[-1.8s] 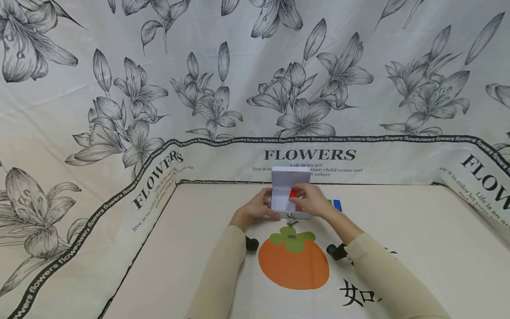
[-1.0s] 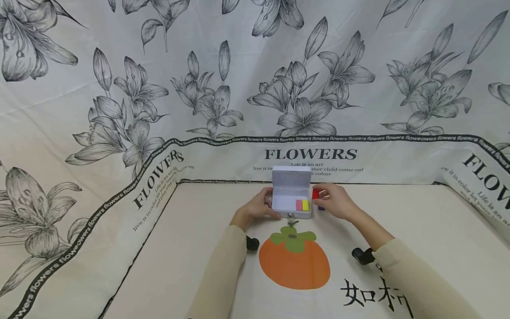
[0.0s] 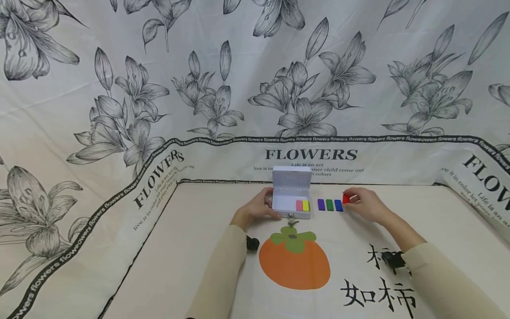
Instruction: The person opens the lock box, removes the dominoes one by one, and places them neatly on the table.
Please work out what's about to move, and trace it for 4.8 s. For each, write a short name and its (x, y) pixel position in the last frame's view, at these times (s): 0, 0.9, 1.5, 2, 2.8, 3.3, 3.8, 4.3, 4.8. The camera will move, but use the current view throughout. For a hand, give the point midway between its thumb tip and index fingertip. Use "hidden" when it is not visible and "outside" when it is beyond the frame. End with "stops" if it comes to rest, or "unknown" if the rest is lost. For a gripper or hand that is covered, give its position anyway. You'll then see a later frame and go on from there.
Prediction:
right hand: (350, 199) (352, 203) (351, 205) (351, 204) (356, 202) (345, 199) (324, 197) (311, 199) (306, 204)

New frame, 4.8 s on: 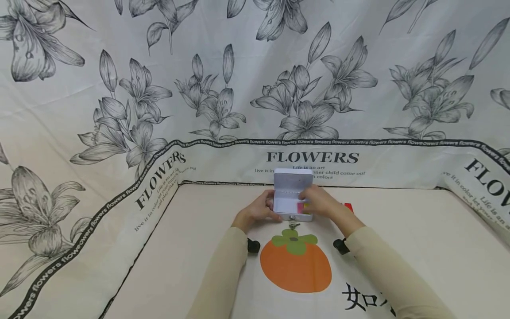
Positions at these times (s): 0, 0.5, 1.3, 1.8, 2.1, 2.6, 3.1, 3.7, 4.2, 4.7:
pink domino: (300, 208) (298, 207) (294, 206) (294, 204) (294, 202) (293, 197) (293, 197) (303, 196) (321, 200) (339, 202)
right hand: (308, 207) (307, 209) (301, 207) (301, 209) (300, 208) (294, 202) (298, 201) (308, 197) (326, 200) (342, 203)

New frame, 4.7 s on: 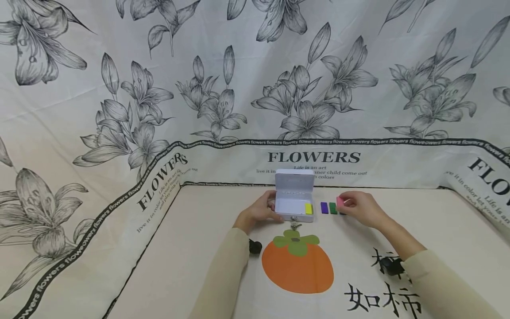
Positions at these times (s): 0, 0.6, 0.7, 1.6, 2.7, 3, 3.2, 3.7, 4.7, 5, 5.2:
pink domino: (340, 202) (359, 203) stops
right hand: (344, 203) (363, 205) (364, 206) (363, 210) (364, 205) (370, 206) (370, 204) (357, 201) (324, 200) (317, 201) (314, 202)

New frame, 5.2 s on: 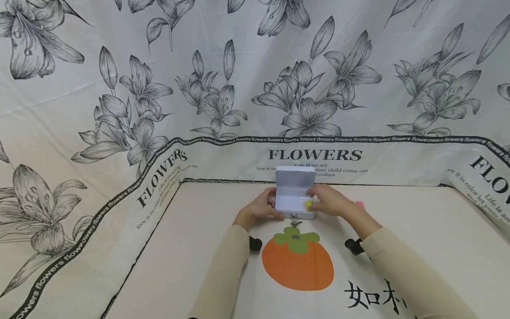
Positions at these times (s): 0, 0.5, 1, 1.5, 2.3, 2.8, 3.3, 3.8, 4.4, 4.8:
yellow domino: (308, 205) (308, 205) (308, 204) (307, 204) (304, 204) (305, 203) (303, 197) (306, 192) (323, 196) (340, 198)
right hand: (315, 201) (314, 208) (314, 207) (314, 207) (311, 207) (310, 208) (307, 198) (312, 192) (328, 195) (345, 198)

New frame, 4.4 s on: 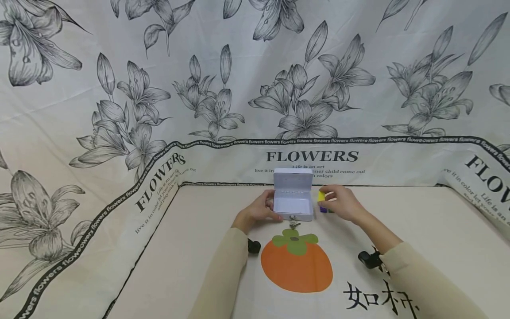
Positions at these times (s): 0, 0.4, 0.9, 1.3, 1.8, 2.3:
yellow domino: (321, 197) (338, 199) (357, 202) (370, 203) (371, 205) (369, 207)
right hand: (326, 196) (342, 199) (360, 202) (374, 204) (375, 207) (372, 208)

